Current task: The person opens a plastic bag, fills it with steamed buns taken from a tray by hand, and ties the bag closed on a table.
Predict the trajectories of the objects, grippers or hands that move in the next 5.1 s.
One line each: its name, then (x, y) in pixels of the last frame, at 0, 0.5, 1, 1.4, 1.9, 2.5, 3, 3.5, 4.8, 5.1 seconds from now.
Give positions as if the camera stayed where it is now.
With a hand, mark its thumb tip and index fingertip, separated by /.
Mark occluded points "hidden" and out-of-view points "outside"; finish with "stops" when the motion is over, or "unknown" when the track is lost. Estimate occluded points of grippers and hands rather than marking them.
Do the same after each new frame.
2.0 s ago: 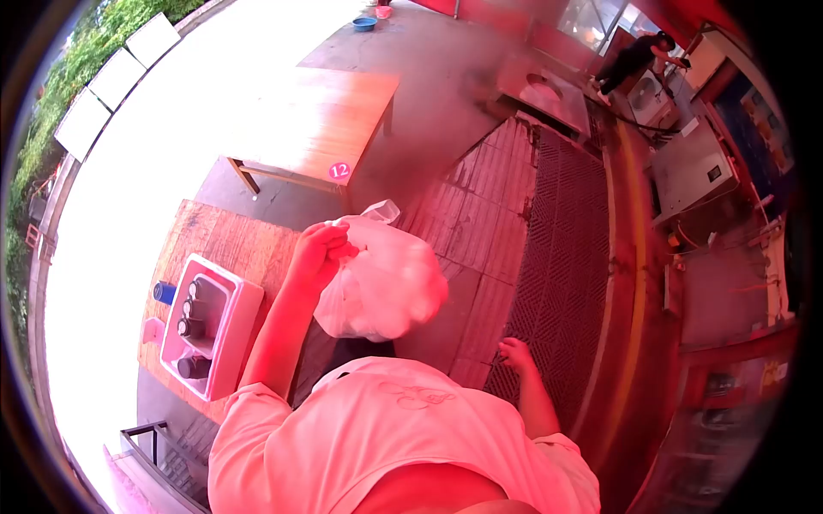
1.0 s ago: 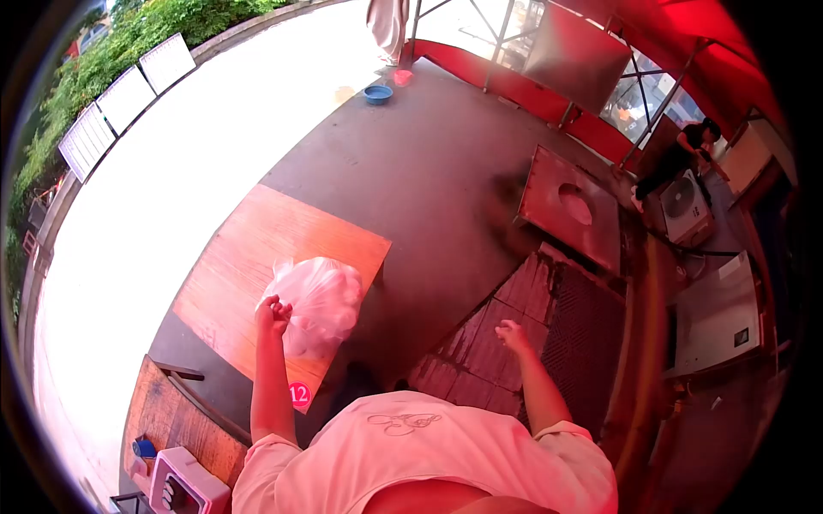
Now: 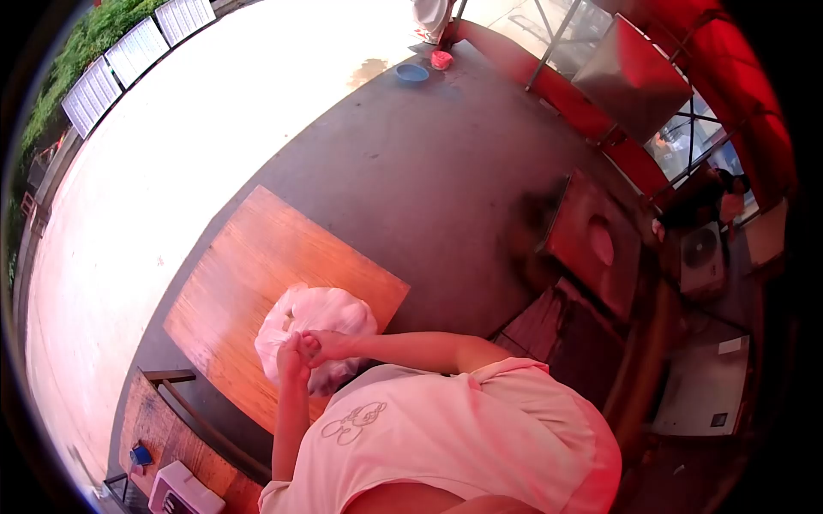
translucent plastic bag of steamed buns: (315, 337) (297, 353) (282, 352) (291, 352) (279, 348) (280, 343) (276, 350) (283, 351) stops
left hand: (295, 331)/(304, 333) (245, 362)/(250, 362) (245, 370)/(249, 364) (277, 357)/(279, 346) (287, 356)/(284, 335) (270, 334)/(277, 341) (294, 355)/(295, 349) (281, 339)/(289, 339) (298, 354)/(300, 355) (300, 355)/(301, 354)
right hand: (313, 366)/(306, 350) (338, 317)/(344, 326) (327, 308)/(325, 311) (285, 351)/(286, 346) (287, 324)/(284, 332) (292, 360)/(296, 358) (274, 359)/(276, 355) (297, 335)/(293, 330) (290, 341)/(274, 340) (295, 340)/(288, 340)

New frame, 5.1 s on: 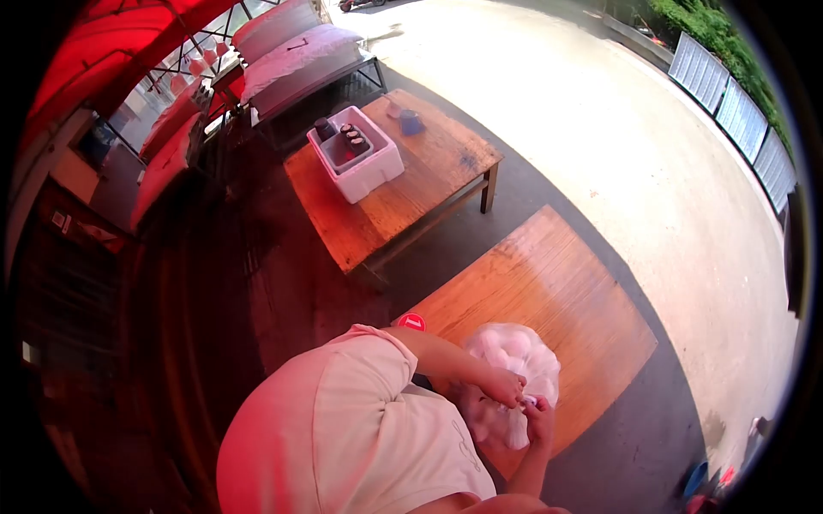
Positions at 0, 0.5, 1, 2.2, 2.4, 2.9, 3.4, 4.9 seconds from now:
translucent plastic bag of steamed buns: (508, 383) (535, 393) (532, 387) (534, 388) (533, 387) (534, 386) (536, 384) (522, 376)
left hand: (506, 404)/(505, 403) (528, 398)/(530, 391) (531, 394)/(530, 394) (526, 387)/(527, 386) (518, 389)/(519, 388) (530, 384)/(534, 383) (526, 395)/(520, 398) (497, 413)/(500, 411)
right hand: (522, 403)/(524, 395) (547, 411)/(552, 413) (543, 395)/(545, 399) (523, 398)/(523, 397) (529, 395)/(528, 396) (530, 393)/(528, 394) (542, 402)/(543, 405) (572, 395)/(573, 393)

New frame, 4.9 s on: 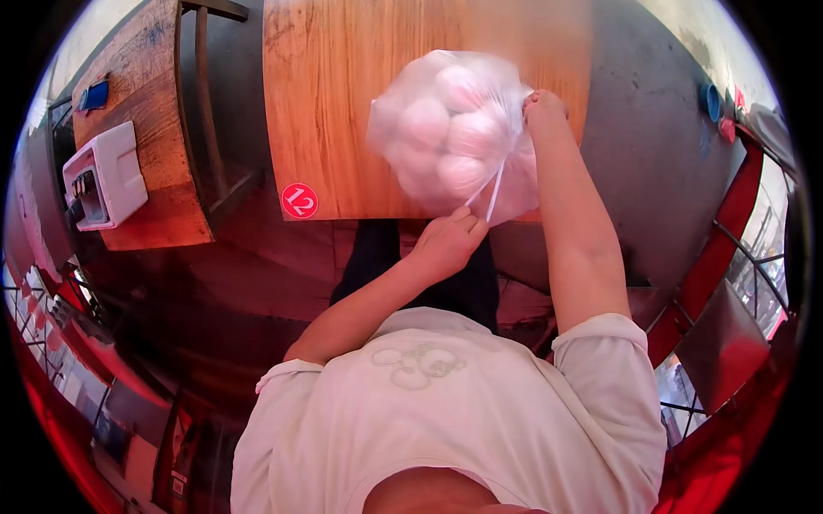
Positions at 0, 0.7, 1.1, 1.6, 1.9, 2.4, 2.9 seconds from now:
translucent plastic bag of steamed buns: (457, 135) (484, 162) (479, 154) (483, 159) (485, 158) (479, 147) (487, 136)
left hand: (474, 234)/(476, 230) (571, 152)/(591, 130) (528, 172)/(525, 171) (519, 167)/(518, 165) (523, 151)/(522, 152) (514, 160)/(518, 158) (531, 154)/(536, 147)
right hand: (539, 94)/(539, 93) (529, 160)/(526, 168) (535, 158)/(527, 168) (564, 158)/(565, 152) (525, 130)/(529, 120) (527, 170)/(528, 171) (517, 147)/(510, 134)

